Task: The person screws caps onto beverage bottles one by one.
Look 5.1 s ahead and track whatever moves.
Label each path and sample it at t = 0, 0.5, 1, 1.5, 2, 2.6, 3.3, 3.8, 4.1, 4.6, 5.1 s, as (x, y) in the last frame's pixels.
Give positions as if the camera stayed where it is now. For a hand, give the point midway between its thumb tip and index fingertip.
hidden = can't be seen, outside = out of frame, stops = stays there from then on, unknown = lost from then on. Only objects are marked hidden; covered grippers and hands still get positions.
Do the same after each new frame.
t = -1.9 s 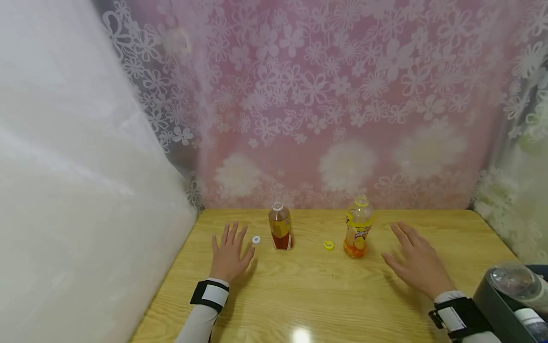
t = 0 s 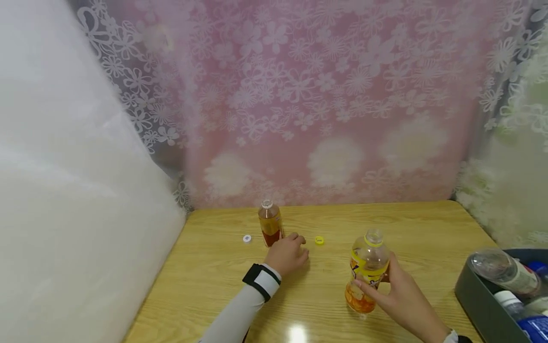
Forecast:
clear bottle with yellow label and orange drink: (367, 274) (359, 287) (344, 287) (343, 288) (345, 289) (344, 289) (341, 281) (339, 278) (337, 274) stops
yellow bottle cap: (319, 240) (322, 241) (323, 228) (343, 246) (342, 249) (339, 248) (339, 244) (337, 243) (338, 241) (333, 241) (331, 238)
left hand: (309, 247) (327, 241) (333, 230) (352, 247) (352, 252) (345, 253) (353, 244) (350, 240) (345, 242) stops
right hand: (363, 262) (354, 278) (341, 277) (339, 279) (339, 279) (341, 279) (338, 271) (334, 267) (332, 266) (331, 263) (330, 262)

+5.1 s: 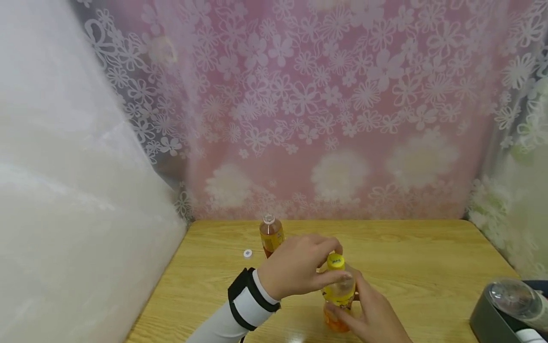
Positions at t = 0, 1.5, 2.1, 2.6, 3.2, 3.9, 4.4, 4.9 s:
clear bottle with yellow label and orange drink: (338, 295) (338, 296) (336, 303) (337, 299) (325, 300) (203, 232) (200, 223) (200, 222)
yellow bottle cap: (336, 261) (334, 265) (335, 271) (338, 267) (321, 264) (195, 205) (190, 200) (188, 198)
left hand: (347, 266) (348, 268) (350, 277) (353, 276) (334, 277) (206, 213) (200, 206) (197, 205)

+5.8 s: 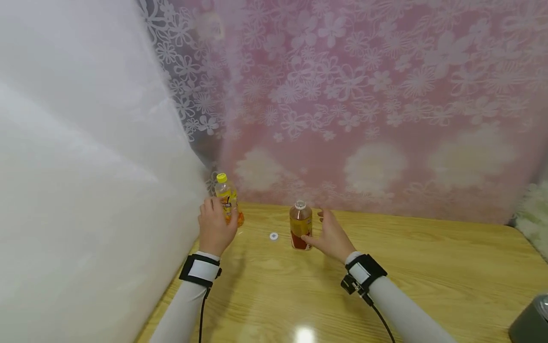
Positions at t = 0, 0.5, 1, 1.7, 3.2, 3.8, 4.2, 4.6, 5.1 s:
square bottle of dark tea: (301, 227) (302, 229) (349, 244) (393, 279) (361, 283) stops
white bottle cap: (274, 235) (274, 235) (278, 236) (284, 236) (363, 249) (359, 250) (367, 252) (366, 248) (365, 253)
left hand: (234, 204) (241, 209) (284, 227) (291, 236) (371, 254) (377, 250) (375, 256) (372, 251) (372, 257)
right hand: (314, 219) (303, 218) (347, 235) (391, 267) (359, 270) stops

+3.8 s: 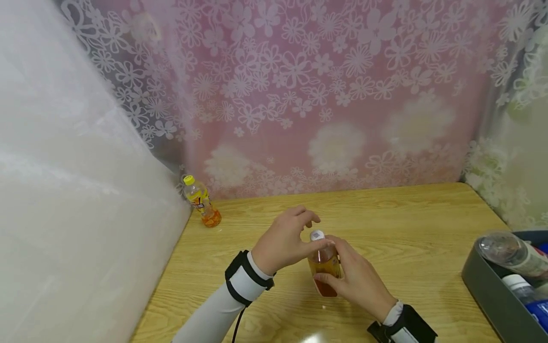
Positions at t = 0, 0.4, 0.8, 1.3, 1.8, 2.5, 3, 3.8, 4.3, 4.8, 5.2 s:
square bottle of dark tea: (325, 267) (324, 267) (323, 266) (325, 267) (325, 265) (327, 263) (327, 264) (326, 262) (326, 274) (322, 259) (276, 222)
white bottle cap: (318, 235) (319, 238) (318, 235) (317, 239) (321, 239) (320, 237) (321, 242) (317, 237) (318, 242) (319, 233) (266, 198)
left hand: (330, 234) (328, 241) (326, 236) (327, 241) (327, 243) (328, 243) (329, 246) (329, 239) (331, 247) (329, 249) (281, 209)
right hand: (322, 255) (322, 253) (321, 254) (322, 255) (322, 256) (324, 256) (323, 256) (321, 253) (319, 261) (320, 247) (328, 242)

